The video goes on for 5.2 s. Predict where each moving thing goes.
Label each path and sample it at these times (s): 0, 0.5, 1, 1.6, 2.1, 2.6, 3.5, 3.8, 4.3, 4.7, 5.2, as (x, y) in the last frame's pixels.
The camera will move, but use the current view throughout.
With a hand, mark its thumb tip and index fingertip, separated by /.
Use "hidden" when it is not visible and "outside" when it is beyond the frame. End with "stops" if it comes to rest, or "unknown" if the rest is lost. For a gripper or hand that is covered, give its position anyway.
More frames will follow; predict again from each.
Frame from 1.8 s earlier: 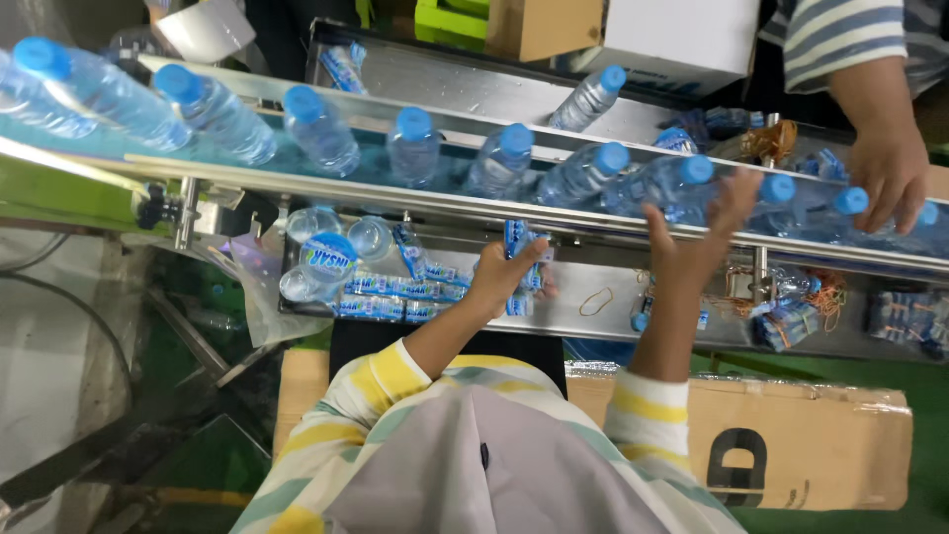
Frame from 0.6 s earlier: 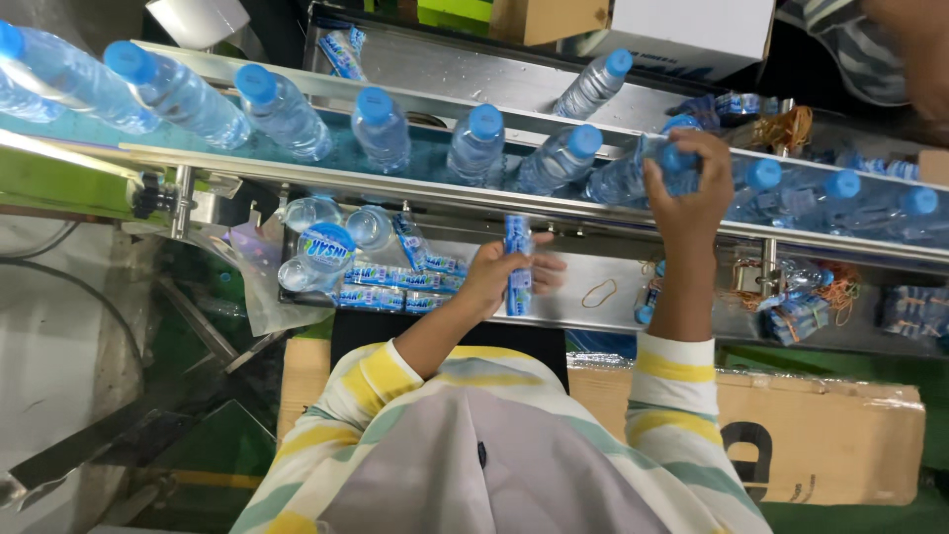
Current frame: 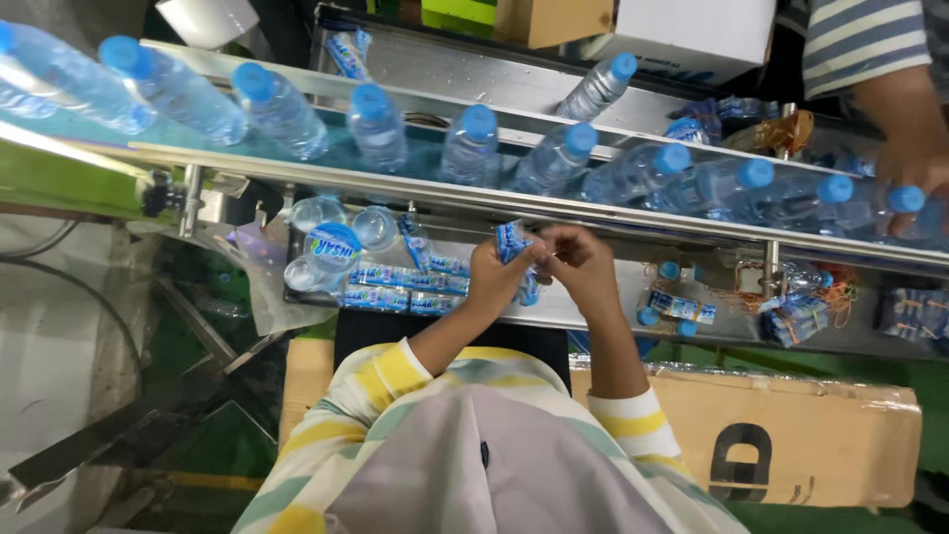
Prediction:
blue label sleeve: (537, 252) (656, 174) (677, 173) hidden hidden hidden hidden hidden hidden hidden hidden
blue label sleeve: hidden hidden hidden hidden hidden hidden (554, 257) (627, 142) hidden hidden hidden
left hand: (552, 243)/(539, 255) (535, 245)/(553, 256) (557, 249)/(556, 254) (543, 240)/(549, 260) (539, 241)/(538, 244) (528, 252)/(535, 263) (562, 240)/(558, 260) (536, 253)/(547, 264) (561, 234)/(555, 240) (536, 247)/(546, 255) (532, 265)/(547, 262)
right hand: (534, 257)/(544, 236) (646, 189)/(661, 192) (646, 181)/(750, 138) (636, 188)/(650, 189) (610, 178)/(726, 149) (665, 177)/(673, 179) (560, 254)/(567, 255) (616, 146)/(625, 151) (608, 214)/(661, 192) (663, 173)/(668, 171) (756, 163)/(750, 161)

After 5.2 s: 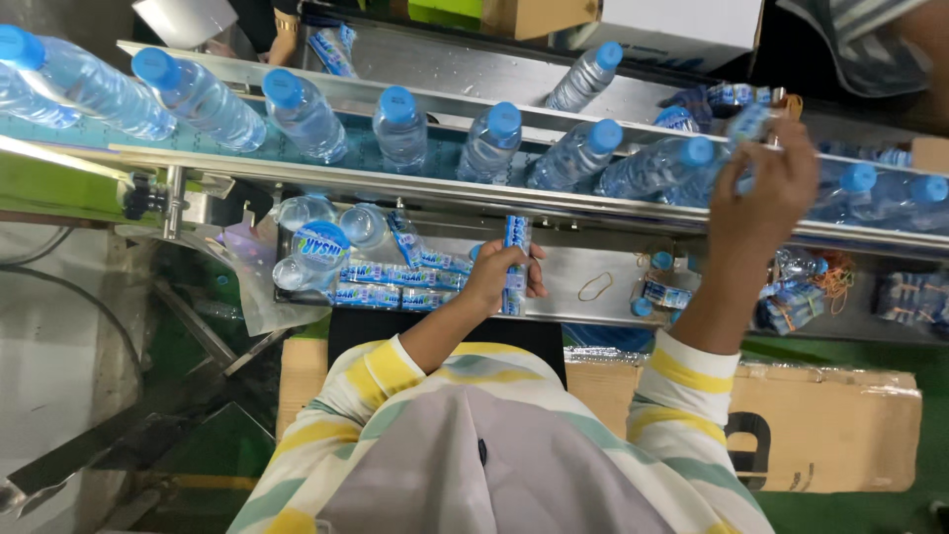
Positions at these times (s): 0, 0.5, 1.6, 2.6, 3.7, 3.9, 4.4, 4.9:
stack of blue label sleeves: (515, 263) (534, 266) (543, 261) (538, 258) (520, 257) (521, 260) (528, 266) (532, 253)
blue label sleeve: hidden hidden hidden hidden (608, 149) (659, 126) (723, 135) hidden
left hand: (525, 260)/(541, 257) (553, 262)/(562, 241) (559, 255)/(571, 257) (550, 264)/(569, 250) (544, 231)/(548, 252) (535, 260)/(549, 257) (536, 268)/(561, 254) (563, 241)/(561, 250)
right hand: (747, 151)/(740, 149) (722, 161)/(779, 133) (645, 162)/(656, 166) (669, 139)/(674, 140) (621, 157)/(628, 159) (667, 137)/(665, 144) (726, 149)/(724, 153) (707, 195)/(781, 201)

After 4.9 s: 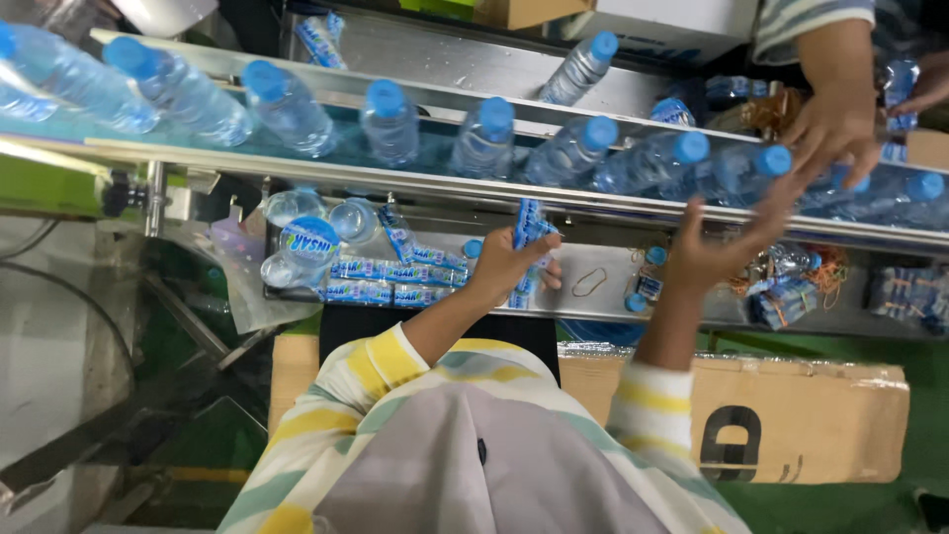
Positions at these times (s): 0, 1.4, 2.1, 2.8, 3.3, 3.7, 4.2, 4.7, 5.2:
stack of blue label sleeves: (526, 251) (544, 252) (544, 259) (533, 259) (553, 243) (551, 263) (545, 243) (535, 254) (530, 238)
blue label sleeve: hidden hidden (720, 127) (758, 150) hidden hidden hidden hidden hidden
blue label sleeve: hidden hidden hidden hidden (570, 267) (715, 133) hidden hidden hidden
blue label sleeve: hidden hidden hidden hidden hidden hidden (573, 265) (672, 130) hidden
left hand: (558, 239)/(556, 248) (580, 243)/(564, 255) (557, 258)/(572, 254) (552, 257)/(563, 234) (595, 240)/(580, 257) (564, 271)/(575, 253) (583, 238)/(568, 256) (546, 264)/(563, 254) (571, 230)/(561, 243)
right hand: (703, 192)/(778, 199) (701, 180)/(827, 161) (697, 142)/(702, 146) (753, 159)/(770, 150) (576, 256)/(585, 255) (697, 143)/(716, 152) (574, 259)/(595, 240) (666, 151)/(682, 145) (651, 186)/(755, 171)

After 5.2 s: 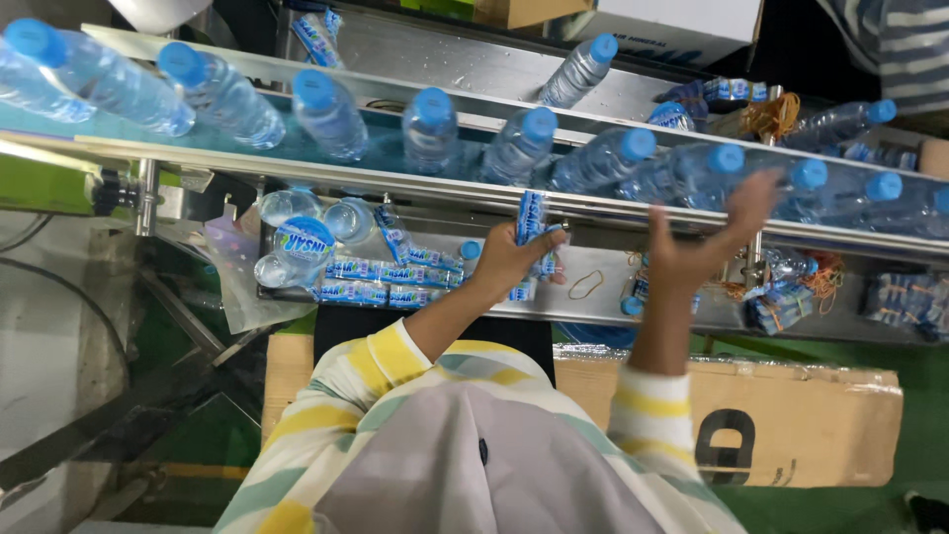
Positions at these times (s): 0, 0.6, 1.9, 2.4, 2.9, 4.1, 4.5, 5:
stack of blue label sleeves: (528, 240) (531, 256) (535, 242) (535, 253) (541, 260) (613, 260) (599, 261) (607, 259)
blue label sleeve: hidden hidden (557, 263) (707, 166) hidden hidden hidden hidden
left hand: (570, 234)/(559, 247) (539, 269)/(566, 235) (558, 241)/(553, 251) (551, 248)/(555, 262) (569, 254)/(579, 253) (640, 243)/(636, 266) (625, 258)/(633, 242) (632, 231)/(628, 269)
right hand: (651, 191)/(756, 178) (599, 147)/(629, 142) (640, 164)/(750, 135) (710, 183)/(711, 188) (698, 169)/(801, 145) (740, 212)/(753, 218) (697, 181)/(789, 140) (734, 223)/(741, 230)

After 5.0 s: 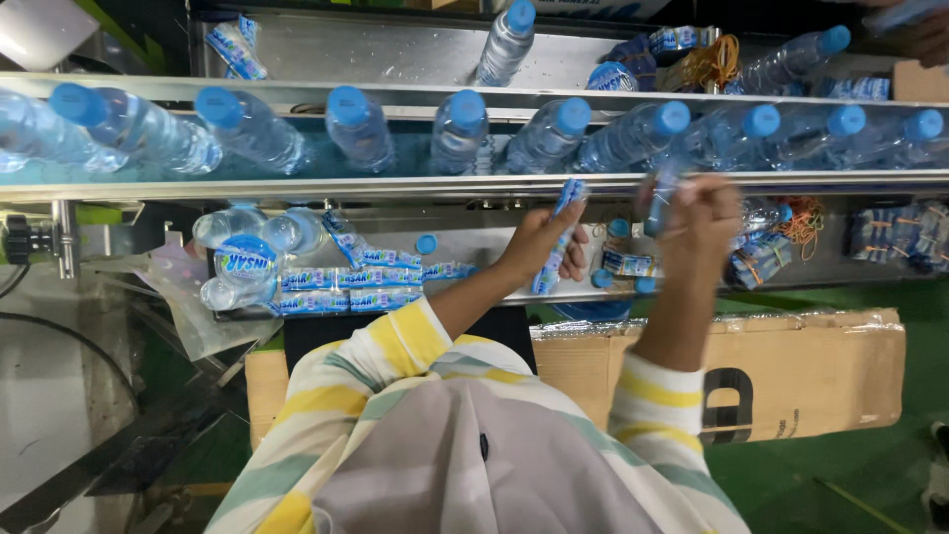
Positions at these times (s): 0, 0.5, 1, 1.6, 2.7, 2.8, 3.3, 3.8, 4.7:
stack of blue label sleeves: (559, 236) (556, 224) (554, 222) (517, 221) (510, 235) (516, 237) (507, 225) (505, 242) (492, 226)
blue label sleeve: hidden (583, 244) (606, 220) hidden hidden hidden hidden hidden hidden
blue label sleeve: hidden hidden hidden (545, 254) (670, 114) (656, 116) hidden hidden hidden
blue label sleeve: hidden hidden hidden hidden hidden hidden (536, 249) (610, 106) hidden
left hand: (578, 204)/(584, 244) (585, 221)/(585, 228) (581, 205)/(571, 237) (541, 221)/(533, 230) (525, 240)/(541, 236) (527, 245)/(543, 211) (536, 225)/(525, 246) (514, 250)/(529, 223) (518, 223)/(500, 243)
right hand: (678, 183)/(685, 189) (683, 139)/(796, 92) (610, 202)/(616, 216) (649, 157)/(731, 140) (672, 113)/(672, 116) (648, 116)/(658, 104) (537, 247)/(544, 241) (599, 115)/(623, 100) (511, 251)/(516, 249)

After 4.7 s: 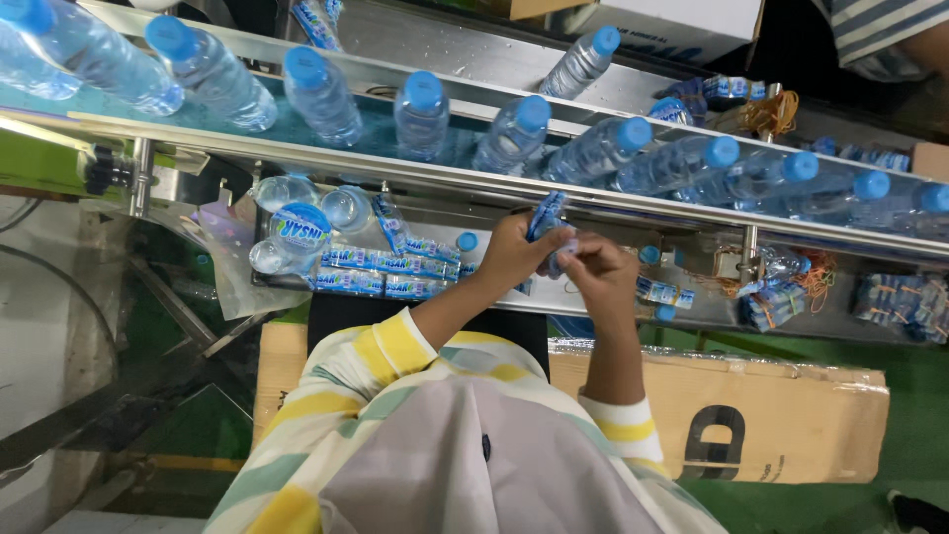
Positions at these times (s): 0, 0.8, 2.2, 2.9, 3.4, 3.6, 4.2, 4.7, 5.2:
stack of blue label sleeves: (543, 230) (544, 251) (558, 230) (568, 217) (606, 224) (617, 228) (614, 236) (627, 240) (654, 231)
blue label sleeve: hidden hidden hidden (588, 249) (623, 261) (632, 266) (626, 271) (640, 275) (766, 218)
left hand: (570, 230)/(547, 248) (558, 254)/(568, 221) (578, 235)/(563, 250) (592, 222)/(598, 204) (627, 233)/(634, 216) (636, 240)/(644, 221) (635, 243)/(642, 230) (646, 248)/(652, 237) (660, 225)/(665, 239)
right hand: (559, 256)/(564, 255) (863, 192)/(944, 226) (683, 164)/(788, 124) (776, 159)/(871, 155) (798, 181)/(941, 183) (816, 174)/outside (901, 190)/outside (781, 262)/(812, 261) (756, 220)/(768, 224)

